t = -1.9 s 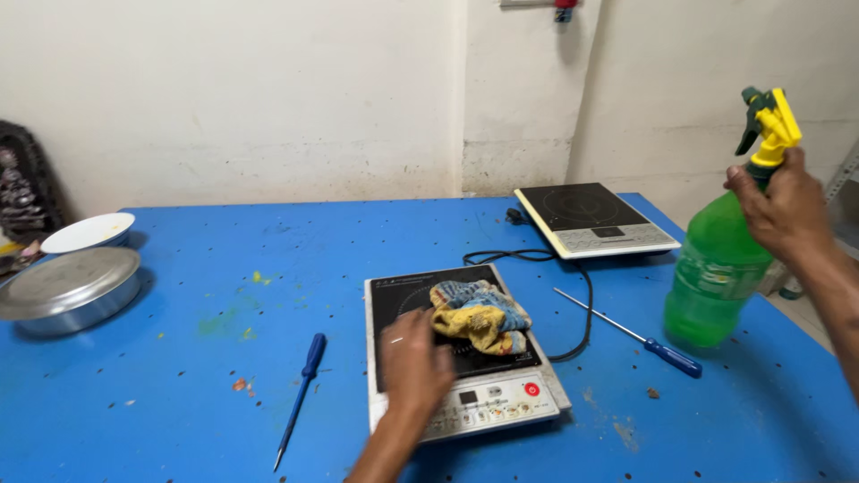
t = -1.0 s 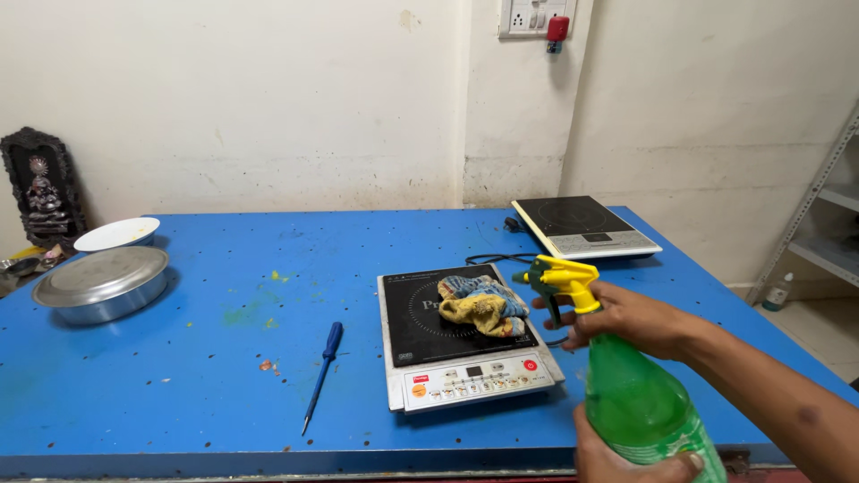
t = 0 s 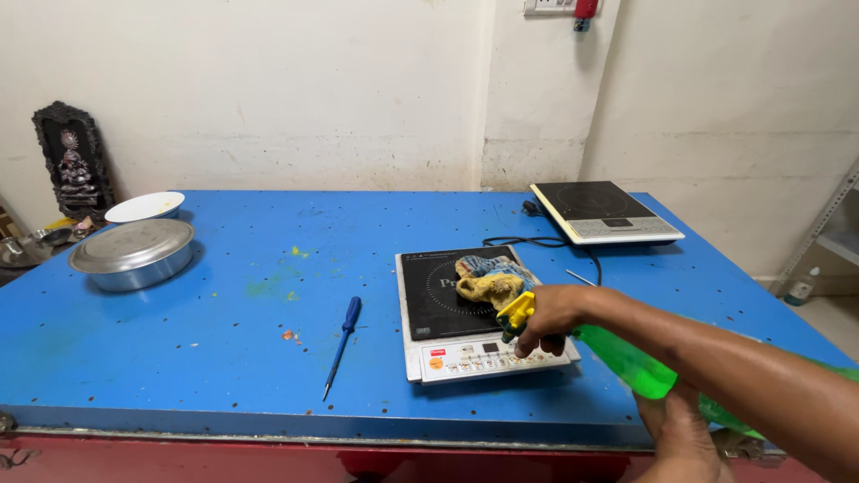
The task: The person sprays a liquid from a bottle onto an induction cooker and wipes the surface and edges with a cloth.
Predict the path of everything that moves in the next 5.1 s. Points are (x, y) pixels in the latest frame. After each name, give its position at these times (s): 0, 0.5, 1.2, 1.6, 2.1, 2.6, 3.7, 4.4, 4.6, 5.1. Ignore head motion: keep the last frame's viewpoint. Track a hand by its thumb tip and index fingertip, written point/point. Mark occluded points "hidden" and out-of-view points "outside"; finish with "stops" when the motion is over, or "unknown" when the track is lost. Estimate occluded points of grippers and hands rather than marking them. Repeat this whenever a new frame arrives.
green spray bottle with yellow trigger: (640, 368) (695, 359) (715, 391) (645, 372) (538, 325) (523, 310) (653, 371) (655, 361) (651, 354) (643, 375)
yellow and blue cloth: (493, 280) (493, 280) (493, 280) (493, 280) (480, 275) (600, 268) hidden (609, 265) stops
left hand: (739, 411)/(678, 353) (761, 414)/(707, 356) (771, 419)/(731, 363) (714, 406)/(694, 359) (555, 372)/(541, 322) (537, 359)/(516, 312) (676, 423)/(683, 379) (678, 403)/(672, 362) (670, 396)/(662, 358) (670, 431)/(669, 377)
right hand: (520, 355)/(537, 347) (567, 336)/(591, 325) (579, 351)/(598, 345) (518, 331)/(541, 332) (505, 250)/(493, 248) (580, 237)/(584, 202) (558, 286)/(575, 296) (563, 269)/(584, 278) (561, 261)/(582, 272) (543, 291)/(563, 299)

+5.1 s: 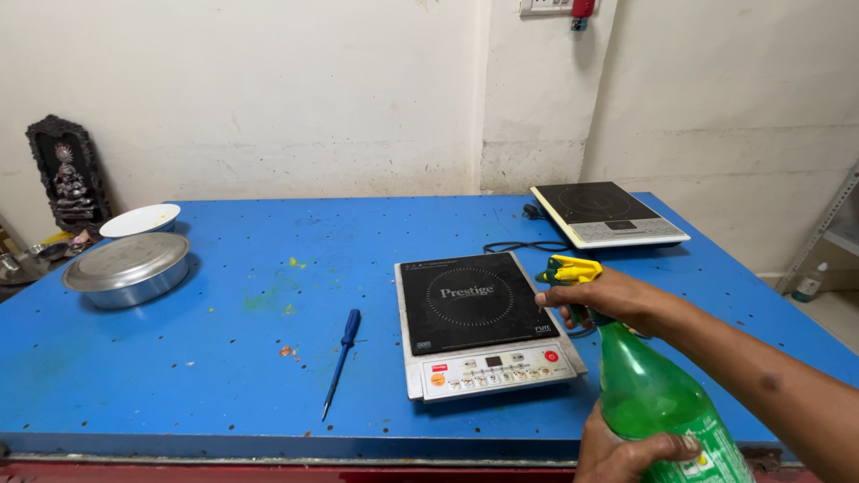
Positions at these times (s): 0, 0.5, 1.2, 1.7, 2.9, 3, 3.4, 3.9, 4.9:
green spray bottle with yellow trigger: (650, 389) (649, 402) (533, 304) (299, 240) stops
yellow and blue cloth: (608, 289) (608, 289) (608, 289) (585, 277) (534, 325) (532, 327) (505, 358) (525, 362) (562, 353)
left hand: (680, 452)/(676, 392) (677, 466)/(667, 383) (551, 362)/(524, 303) (317, 264)/(273, 233) (435, 322)/(406, 340) (441, 331)/(418, 341) (432, 336)/(414, 336) (451, 338)/(431, 353) (451, 334)/(431, 342)
right hand: (543, 301)/(564, 309) (543, 311)/(567, 320) (590, 197)/(574, 188) (597, 306)/(611, 278) (545, 346)/(540, 328) (540, 346)/(535, 333) (455, 374)/(450, 360) (493, 370)/(482, 362) (519, 371)/(509, 368)

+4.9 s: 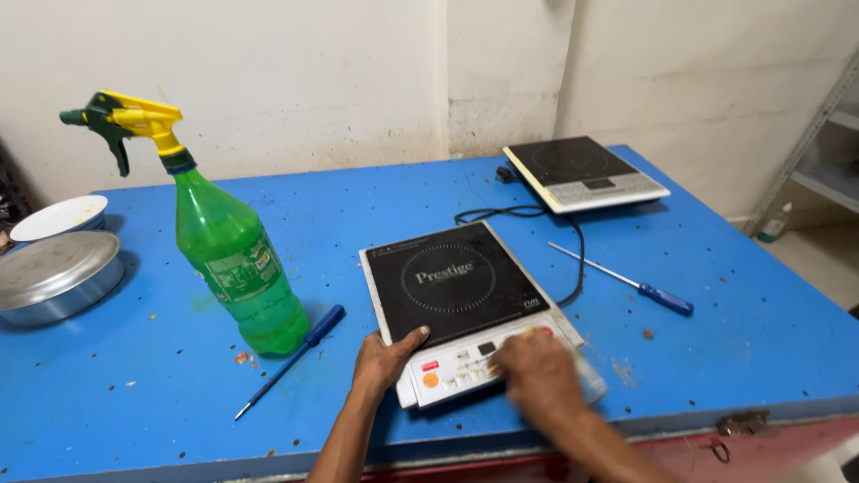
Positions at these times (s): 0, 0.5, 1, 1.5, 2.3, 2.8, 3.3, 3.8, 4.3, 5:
yellow and blue cloth: (557, 364) (584, 357) (590, 354) (576, 362) (481, 379) (564, 340) (497, 375) (529, 307) (501, 350) (501, 371)
black and silver Prestige induction cooker: (464, 307) (464, 305) (463, 306) (465, 310) (466, 308) (463, 303) (462, 303) (432, 306) (433, 299) (422, 300)
left hand: (426, 332)/(406, 339) (427, 333)/(405, 340) (425, 331)/(403, 337) (427, 332)/(408, 341) (428, 331)/(409, 350) (430, 330)/(408, 342) (430, 330)/(410, 360) (453, 341)/(448, 367) (456, 342)/(454, 360) (452, 332)/(452, 350)
right hand: (505, 369)/(493, 366) (530, 357)/(514, 355) (532, 349)/(518, 350) (523, 358)/(505, 359) (415, 392)/(408, 380) (516, 336)/(513, 330) (448, 384)/(445, 373) (507, 288)/(510, 278) (489, 326)/(485, 317) (476, 342)/(481, 332)

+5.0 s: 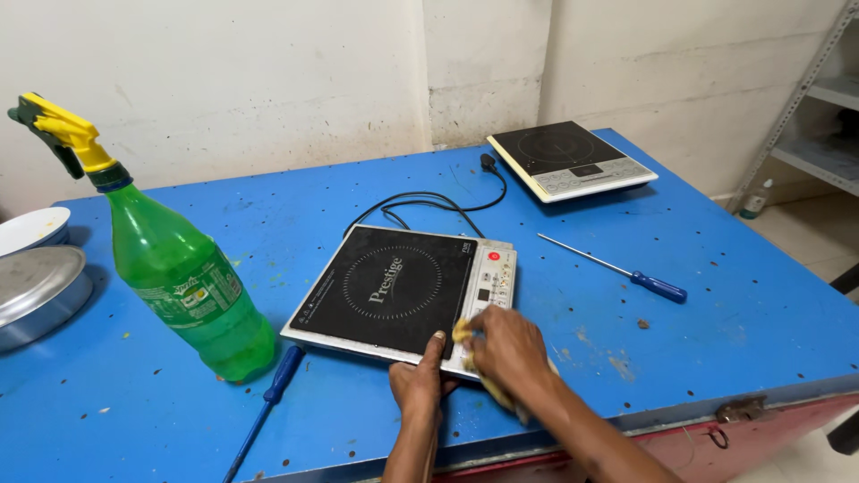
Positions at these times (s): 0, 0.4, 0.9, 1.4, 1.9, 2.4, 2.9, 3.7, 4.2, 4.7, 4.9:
yellow and blue cloth: (493, 372) (510, 286) (506, 334) (514, 278) (507, 302) (506, 285) (489, 287) (474, 370) (520, 391) (476, 386) (524, 384)
right hand: (466, 342)/(472, 330) (496, 268)/(499, 262) (490, 311)/(496, 297) (499, 255)/(502, 248) (495, 278)/(497, 270) (489, 261)/(497, 249) (476, 271)/(480, 264) (467, 368)/(459, 356) (496, 380)/(490, 363) (457, 367)/(458, 355) (494, 370)/(490, 355)

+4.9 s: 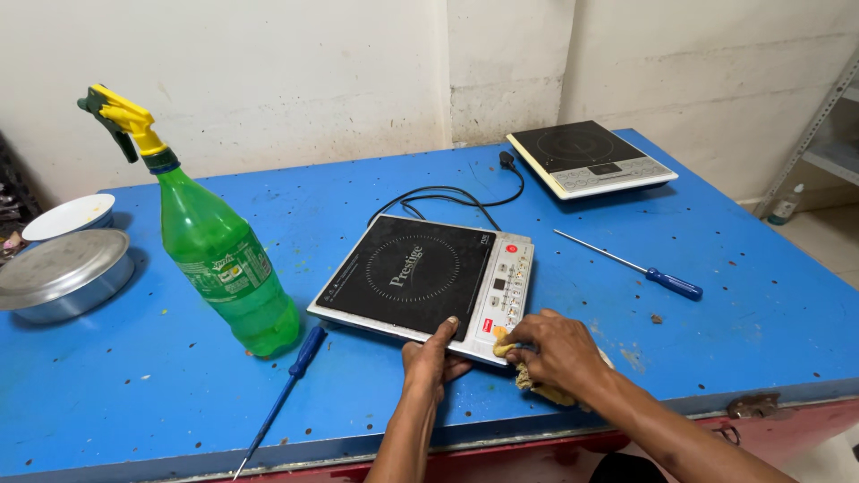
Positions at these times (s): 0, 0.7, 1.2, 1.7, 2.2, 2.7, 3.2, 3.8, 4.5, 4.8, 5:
yellow and blue cloth: (533, 374) (525, 394) (574, 321) (489, 363) (539, 329) (423, 405) (546, 338) (563, 387) (551, 366) (537, 333) (562, 352)
black and silver Prestige induction cooker: (428, 284) (446, 287) (424, 297) (425, 296) (424, 298) (429, 299) (437, 293) (442, 304) stops
left hand: (453, 320)/(455, 338) (458, 326)/(459, 342) (387, 325)/(385, 347) (385, 319)/(354, 343) (384, 320)/(356, 341) (380, 320)/(367, 339) (384, 308)/(356, 337) (383, 305)/(364, 331) (385, 307)/(363, 336) stops
right hand: (504, 359)/(501, 345) (500, 382)/(498, 367) (546, 290)/(544, 284) (437, 375)/(428, 367) (522, 326)/(515, 317) (399, 388)/(397, 377) (524, 308)/(529, 299) (539, 361)/(539, 350) (525, 366)/(516, 368) (487, 341)/(479, 341) (515, 359)/(510, 356)

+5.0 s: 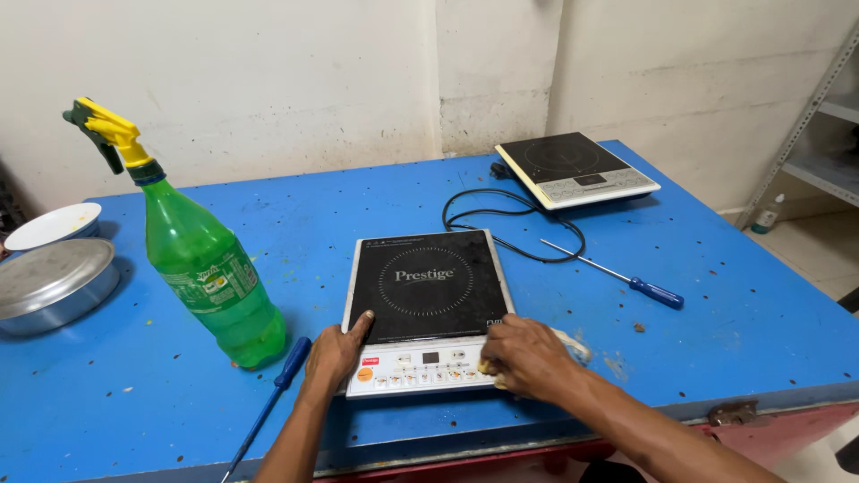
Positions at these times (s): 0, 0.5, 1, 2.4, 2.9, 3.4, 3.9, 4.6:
yellow and blue cloth: (540, 356) (510, 334) (542, 364) (468, 246) (481, 330) (467, 248) (543, 304) (560, 304)
blue screwdriver with blue insulated shaft: (272, 400) (272, 400) (272, 400) (272, 400) (272, 400) (272, 400) (267, 394) (450, 259)
left hand: (368, 312)/(344, 341) (367, 313)/(345, 342) (370, 310)/(347, 338) (366, 308)/(346, 302) (367, 317)/(345, 300) (367, 313)/(350, 294) (275, 383)/(265, 374) (454, 242)/(454, 241)
right hand: (494, 362)/(489, 360) (462, 341)/(454, 342) (508, 365)/(500, 367) (465, 245)/(463, 235) (482, 334)/(473, 319) (471, 243)/(467, 232) (538, 285)/(542, 269) (445, 295)/(438, 290)

